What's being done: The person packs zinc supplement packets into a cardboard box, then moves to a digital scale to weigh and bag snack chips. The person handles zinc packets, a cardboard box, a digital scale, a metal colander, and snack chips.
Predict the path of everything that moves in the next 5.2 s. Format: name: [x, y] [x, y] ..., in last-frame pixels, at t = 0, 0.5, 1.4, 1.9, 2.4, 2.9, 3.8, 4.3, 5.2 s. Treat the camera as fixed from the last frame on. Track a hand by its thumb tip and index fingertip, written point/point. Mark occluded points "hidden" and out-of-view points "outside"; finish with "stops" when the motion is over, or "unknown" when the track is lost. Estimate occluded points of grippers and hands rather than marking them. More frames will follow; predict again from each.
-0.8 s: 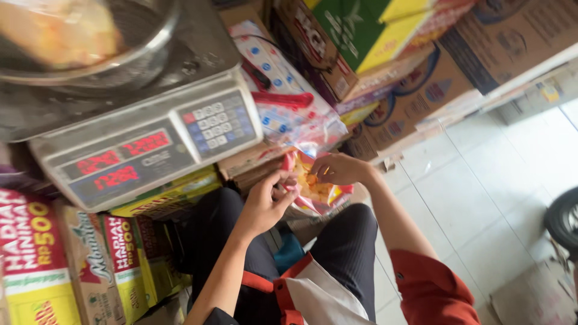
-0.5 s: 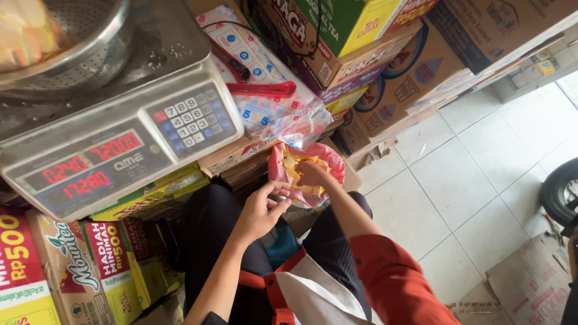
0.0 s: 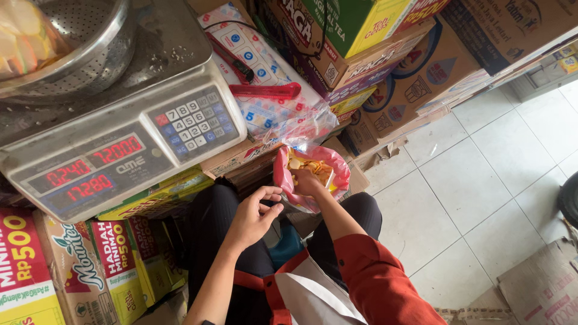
handful of yellow chips: hidden [310, 173] [262, 155] outside outside hidden hidden hidden hidden
left hand: [281, 206]/[281, 190] [288, 203]/[288, 189] [244, 182]/[245, 159] [111, 108]/[39, 56] [198, 136]/[160, 92] [228, 147]/[219, 122] [250, 155]/[244, 131] [256, 171]/[253, 151] [250, 184]/[245, 163]
right hand: [289, 189]/[285, 170] [314, 183]/[309, 166] [273, 160]/[261, 138] outside outside outside [186, 94]/[176, 78] [317, 171]/[308, 162] [296, 186]/[292, 176]

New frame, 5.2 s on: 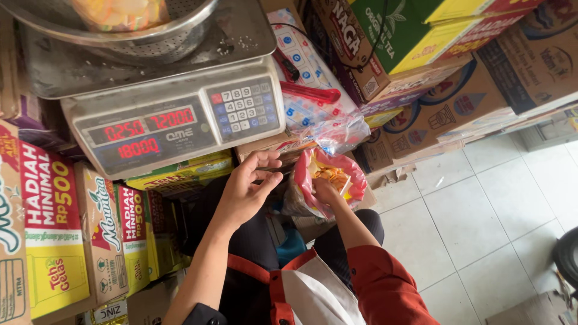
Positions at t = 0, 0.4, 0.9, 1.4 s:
clear plastic bag of chips: [120, 13] [120, 13] [120, 13] outside
left hand: [280, 176]/[278, 157] [271, 168]/[269, 149] [233, 131]/[226, 103] outside
right hand: [307, 192]/[304, 182] [318, 190]/[311, 181] [265, 166]/[249, 135] outside

